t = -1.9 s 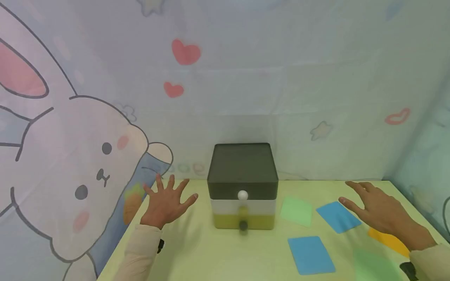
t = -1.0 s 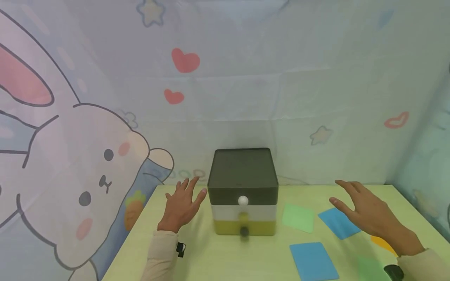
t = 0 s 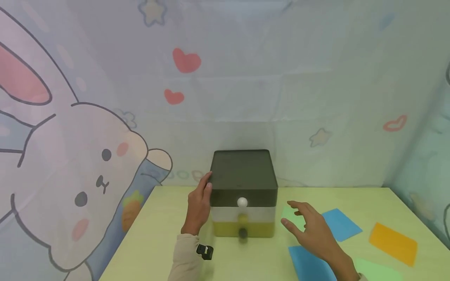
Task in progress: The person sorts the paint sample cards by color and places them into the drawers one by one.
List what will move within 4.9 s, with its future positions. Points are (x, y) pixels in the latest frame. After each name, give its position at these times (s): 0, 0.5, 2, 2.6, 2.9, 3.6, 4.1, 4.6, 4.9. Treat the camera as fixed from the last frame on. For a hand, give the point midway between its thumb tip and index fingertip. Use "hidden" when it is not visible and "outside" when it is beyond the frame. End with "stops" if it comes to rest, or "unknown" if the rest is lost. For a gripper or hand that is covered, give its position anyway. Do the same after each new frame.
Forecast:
dark green drawer with white knob: (243, 198) (243, 198) (243, 208) (244, 217) stops
right hand: (279, 206) (245, 215) (237, 213) (237, 227) (240, 248) outside outside outside outside

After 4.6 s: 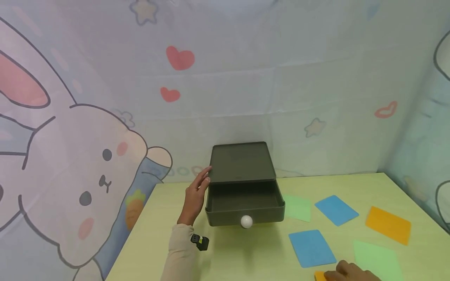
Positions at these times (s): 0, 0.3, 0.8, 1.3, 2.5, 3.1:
orange paint sample card: (325, 277) (331, 269) (322, 225) (274, 203) (257, 199) (257, 199)
right hand: (317, 277) (318, 265) (306, 224) (264, 204) (279, 179) (328, 186)

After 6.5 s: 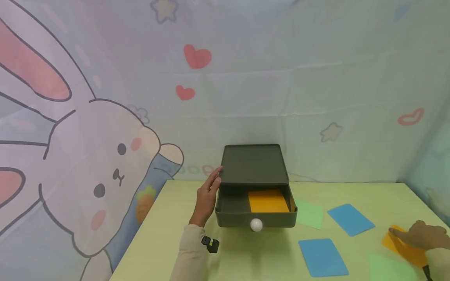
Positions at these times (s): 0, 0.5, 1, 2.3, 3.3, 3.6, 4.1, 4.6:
orange paint sample card: hidden (399, 241) hidden (339, 188) (268, 206) stops

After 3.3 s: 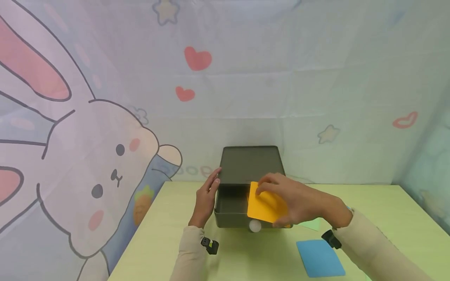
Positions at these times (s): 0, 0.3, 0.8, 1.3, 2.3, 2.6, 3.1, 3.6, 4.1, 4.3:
dark green drawer with white knob: (253, 211) (253, 211) (253, 211) (253, 211) (253, 213) (252, 208) (252, 198) stops
right hand: (261, 205) (259, 200) (259, 193) (257, 201) (248, 232) (248, 224) (249, 207) (249, 204) (250, 216) (247, 212)

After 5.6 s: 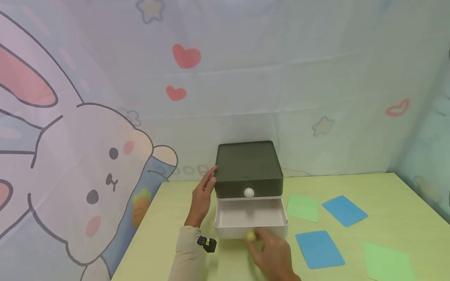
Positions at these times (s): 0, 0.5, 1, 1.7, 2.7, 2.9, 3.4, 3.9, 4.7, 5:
blue paint sample card: (320, 249) (320, 249) (310, 245) (314, 243) (285, 218) (271, 224) (260, 221) (257, 219) (251, 215) (251, 215)
right hand: (247, 231) (253, 244) (297, 240) (307, 243) (281, 218) (269, 221) (261, 218) (263, 213) (326, 199) (334, 202)

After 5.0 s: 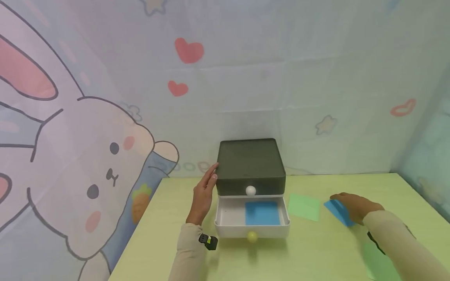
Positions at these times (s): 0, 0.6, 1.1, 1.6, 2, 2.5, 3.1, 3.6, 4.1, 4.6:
blue paint sample card: (341, 212) (341, 213) (340, 213) (325, 215) (318, 213) (270, 223) (257, 215) stops
right hand: (335, 202) (334, 206) (331, 207) (313, 211) (305, 212) (266, 220) (261, 212) (259, 210) (255, 242) (252, 241)

